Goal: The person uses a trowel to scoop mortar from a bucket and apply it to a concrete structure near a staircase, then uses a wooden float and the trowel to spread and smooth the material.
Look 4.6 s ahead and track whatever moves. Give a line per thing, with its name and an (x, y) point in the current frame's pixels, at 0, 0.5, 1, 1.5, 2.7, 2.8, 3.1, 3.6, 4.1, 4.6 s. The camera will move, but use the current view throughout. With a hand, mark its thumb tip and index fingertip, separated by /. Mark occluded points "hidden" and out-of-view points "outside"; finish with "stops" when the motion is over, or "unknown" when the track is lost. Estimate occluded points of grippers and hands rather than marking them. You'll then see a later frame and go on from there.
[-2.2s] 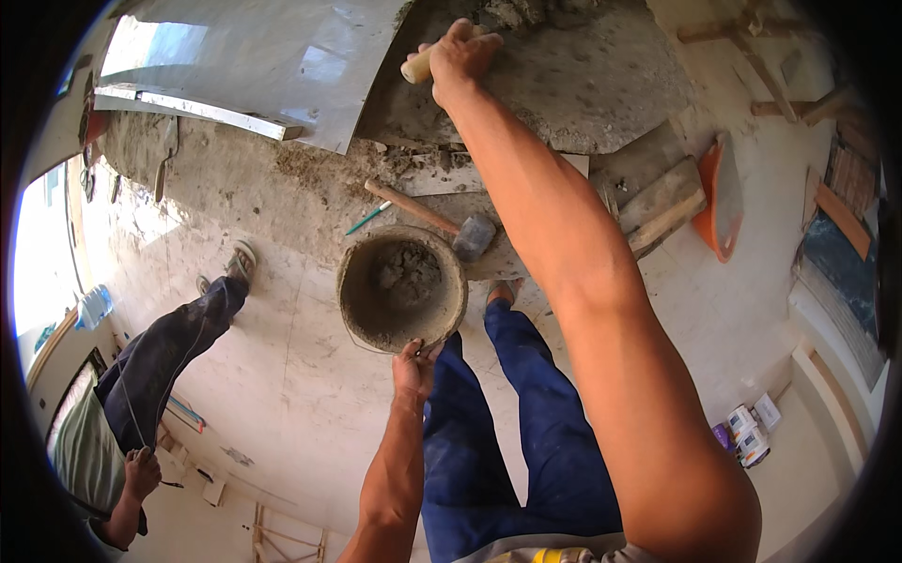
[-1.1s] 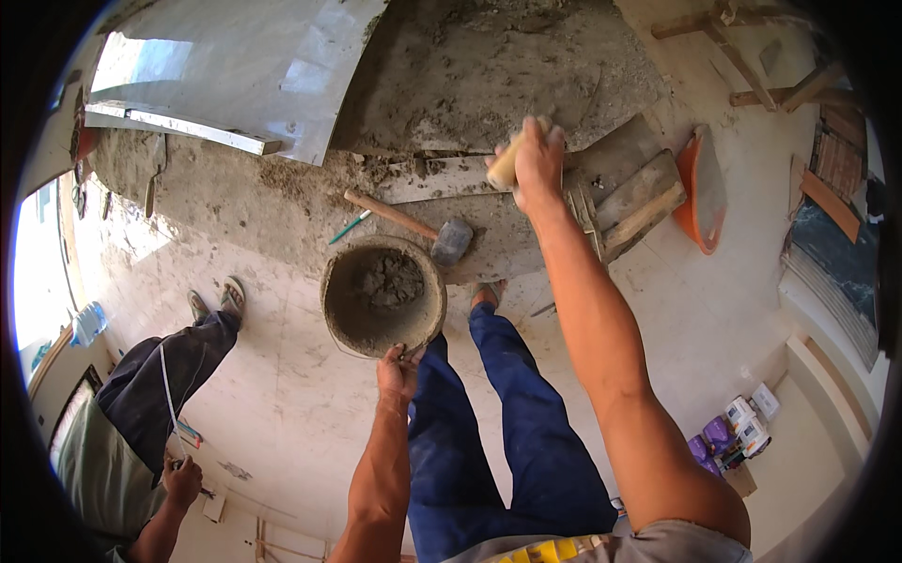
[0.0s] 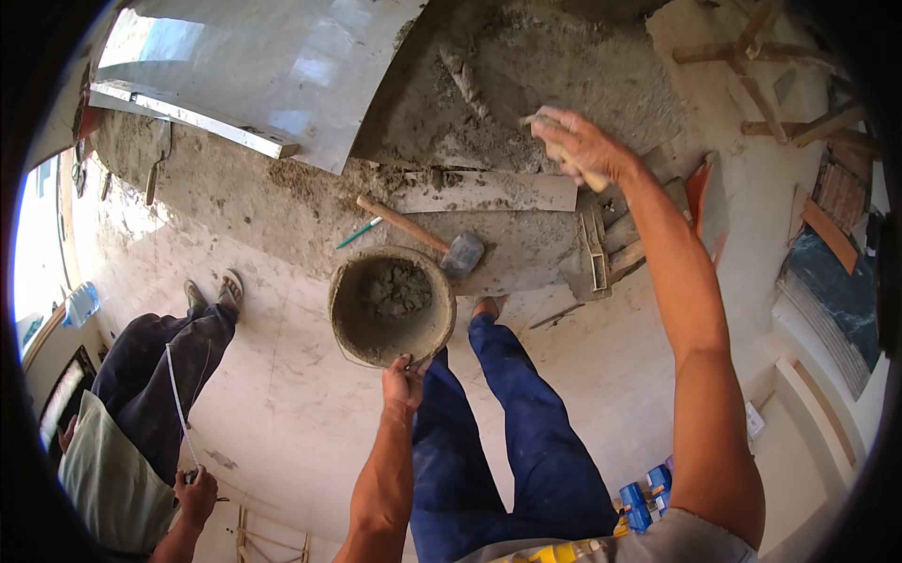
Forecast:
pointed trowel with wooden handle: (493, 110) (537, 62) (422, 288) (479, 287) (500, 376) (502, 376) (522, 370) (524, 368) (518, 359) (521, 355)
mortar bucket: (392, 307) (392, 306) (391, 311) (385, 316) (374, 339) (380, 339) (425, 342) stops
long white tile strip: (482, 191) (482, 191) (482, 191) (482, 191) (482, 191) (482, 191) (482, 191) (482, 191) (557, 221) (560, 235)
left hand: (406, 355)/(405, 340) (407, 355)/(406, 340) (403, 350)/(405, 337) (396, 345)/(405, 334) (394, 346)/(405, 338) (400, 345)/(411, 338) (440, 343)/(473, 341) (476, 257)/(475, 240) (489, 198)/(483, 165) (477, 206)/(481, 187)
right hand: (534, 126)/(543, 113) (568, 105)/(576, 81) (474, 310)/(468, 293) (537, 275)/(524, 267) (479, 411)/(489, 406) (480, 410)/(490, 405) (491, 400)/(498, 400) (493, 396)/(498, 398) (492, 389)/(494, 390) (493, 385)/(497, 385)

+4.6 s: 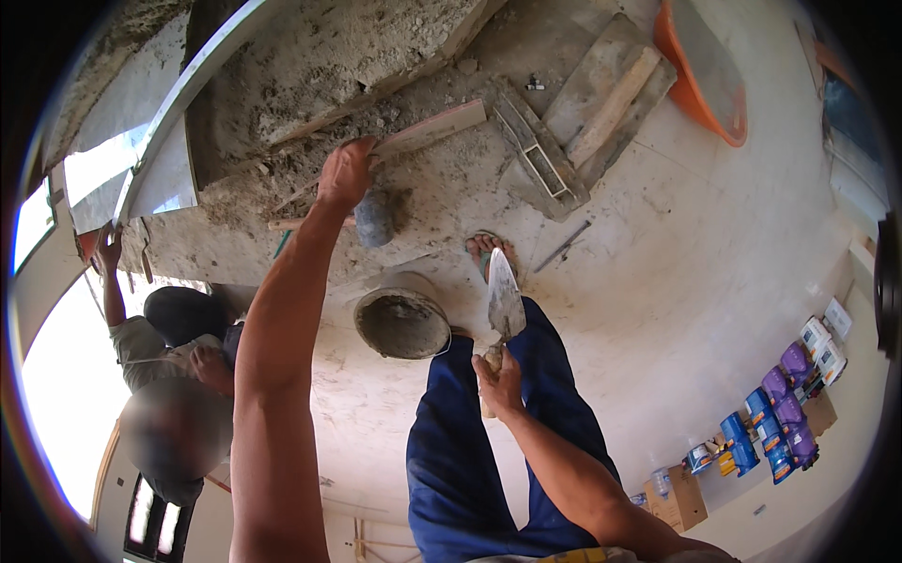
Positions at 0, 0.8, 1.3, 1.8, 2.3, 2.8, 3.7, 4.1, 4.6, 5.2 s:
pointed trowel with wooden handle: (505, 310) (538, 138) (502, 231) (521, 200) (659, 313) (717, 417) (830, 313) (839, 302) (841, 245) hidden
long white tile strip: (395, 144) (447, 93) (478, 66) (438, 35) (418, 404) (493, 500) (813, 283) (861, 178) hidden hidden
left hand: (374, 158)/(371, 137) (424, 96)/(424, 109) (451, 58)/(457, 64) (397, 21)/(413, 17) (373, 380)/(442, 383) (473, 498)/(509, 477) (813, 324)/(799, 269) (860, 219)/(854, 158) unknown
right hand: (473, 355)/(486, 353) (550, 226)/(566, 213) (530, 279)/(543, 264) (546, 252)/(553, 235) (641, 361)/(649, 351) (701, 441)/(701, 442) (822, 323)/(817, 331) (834, 309)/(828, 318) (839, 252)/(835, 257) unknown

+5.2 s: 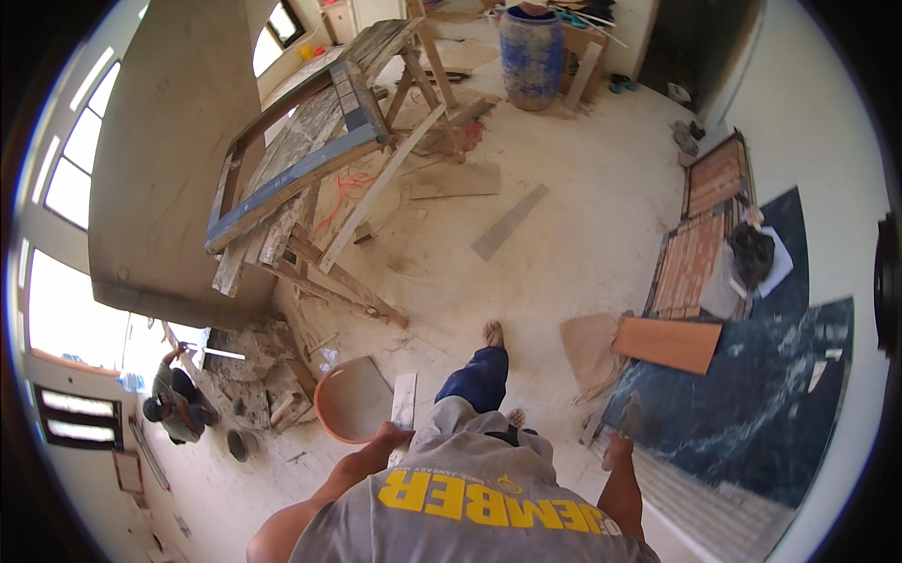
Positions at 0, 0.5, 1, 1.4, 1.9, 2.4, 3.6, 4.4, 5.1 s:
pointed trowel with wooden handle: (630, 419) (576, 279) (499, 240) (506, 246) (493, 232) (496, 229) (518, 220) (351, 372) (325, 452)
long white tile strip: (403, 415) (409, 330) (453, 197) (457, 210) (444, 217) (438, 210) (438, 210) hidden hidden
left hand: (411, 439)/(392, 432) (423, 335)/(400, 329) (459, 217)/(448, 199) (456, 224)/(456, 209) (446, 226)/(451, 217) (451, 222)/(448, 217) (525, 405)/(525, 405) (504, 531)/(509, 524) outside
right hand: (604, 434)/(607, 440) (567, 297)/(571, 299) (504, 247)/(513, 252) (508, 245)/(518, 256) (498, 226)/(507, 232) (500, 229)/(508, 234) (533, 234)/(538, 230) (372, 374)/(375, 366) (337, 460)/(344, 454)

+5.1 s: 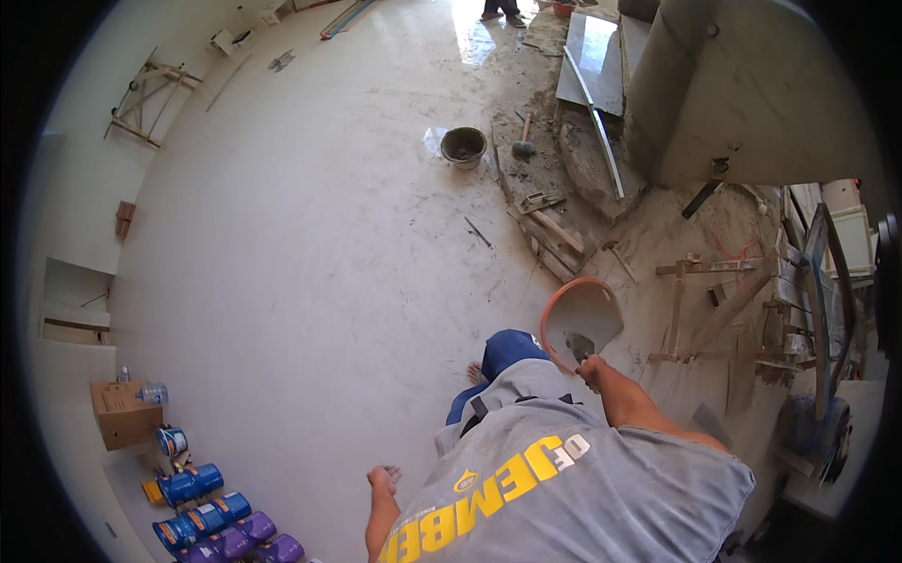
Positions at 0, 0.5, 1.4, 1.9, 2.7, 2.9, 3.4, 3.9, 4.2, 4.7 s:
pointed trowel with wooden handle: (581, 349) (543, 303) (467, 250) (491, 208) (552, 196) (536, 162) (492, 121) (466, 132) (479, 141) (488, 140)
narrow rectangular float: (541, 204) (541, 204) (541, 204) (541, 204) (538, 190) (518, 152) (470, 127) (461, 132) (461, 130) (463, 118)
left hand: (385, 460)/(389, 458) (350, 267)/(350, 273) (382, 113)/(383, 115) (434, 127)/(435, 129) (502, 134)/(502, 136) (494, 136)/(492, 141) (476, 126)/(472, 129) (455, 131)/(452, 129) (454, 129)/(450, 127) (453, 115)/(454, 114)
right hand: (578, 369)/(583, 374) (526, 318)/(532, 326) (449, 239)/(450, 255) (461, 201)/(470, 210) (530, 195)/(534, 202) (507, 162)/(511, 169) (464, 131)/(478, 134) (457, 148)/(465, 149) (465, 155)/(471, 157) (475, 152)/(479, 158)

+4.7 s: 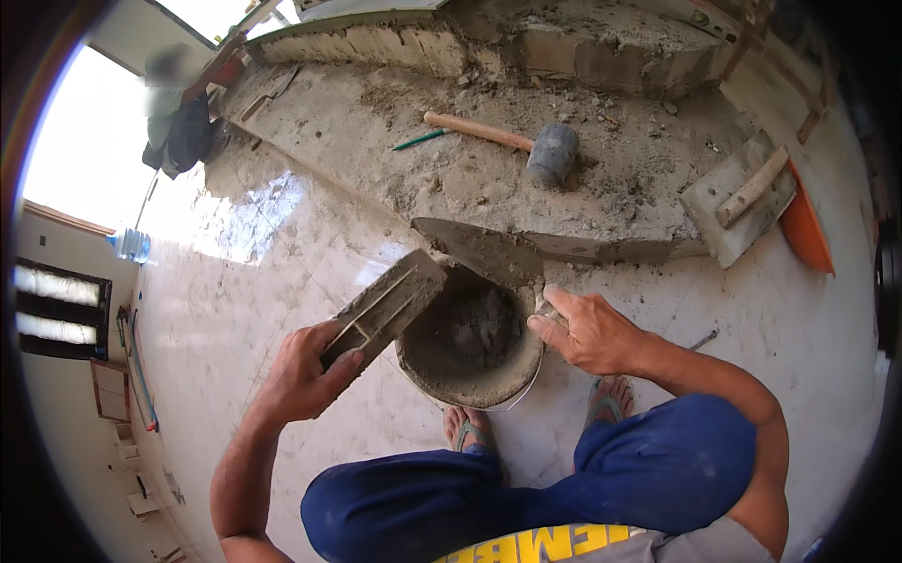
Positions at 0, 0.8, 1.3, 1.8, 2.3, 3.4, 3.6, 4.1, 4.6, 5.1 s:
pointed trowel with wooden handle: (496, 259) (533, 235) (508, 281) (526, 244) (501, 230) (510, 239) (510, 259) (523, 303) (516, 217) (472, 223)
narrow rectangular float: (375, 317) (417, 208) (386, 192) (389, 276) (392, 292) (401, 272) (399, 273) (360, 239) (373, 250) (426, 249)
left hand: (357, 356)/(350, 346) (418, 251)/(417, 271) (377, 225)/(396, 261) (361, 295)/(367, 276) (390, 309)/(399, 300) (396, 276)/(408, 263) (393, 272)/(406, 258) (341, 223)/(348, 207) (356, 270)/(374, 250) (419, 249)/(438, 246)
right hand: (540, 323)/(559, 313) (578, 296)/(599, 289) (557, 343)/(578, 332) (583, 300)/(599, 283) (567, 274)/(590, 261) (574, 287)/(597, 277) (575, 310)/(598, 297) (582, 345)/(600, 330) (573, 282)/(577, 272) (534, 270)/(553, 265)

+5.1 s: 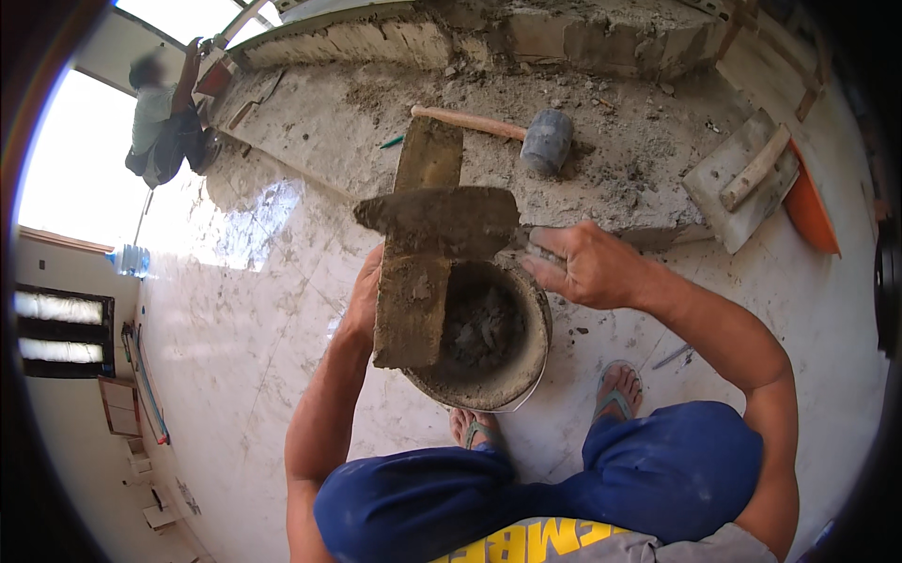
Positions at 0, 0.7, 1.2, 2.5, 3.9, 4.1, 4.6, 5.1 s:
pointed trowel with wooden handle: (462, 222) (499, 128) (506, 125) (464, 125) (487, 289) (531, 261) (537, 278) (524, 343)
narrow rectangular float: (417, 251) (414, 255) (422, 260) (390, 268) (370, 238) (353, 243) (348, 145) (367, 143)
left hand: (409, 252)/(429, 248) (397, 272)/(417, 259) (407, 271)/(433, 263) (391, 266)/(429, 268) (334, 227)/(368, 226) (332, 233)/(340, 237) (350, 137)/(334, 134) (415, 214)/(406, 225)
right hand: (530, 268)/(550, 261) (553, 192)/(566, 187) (562, 188)/(572, 181) (517, 192)/(532, 219) (553, 334)/(562, 318) (581, 311)/(586, 293) (576, 325)/(583, 304) (581, 339)/(575, 324)

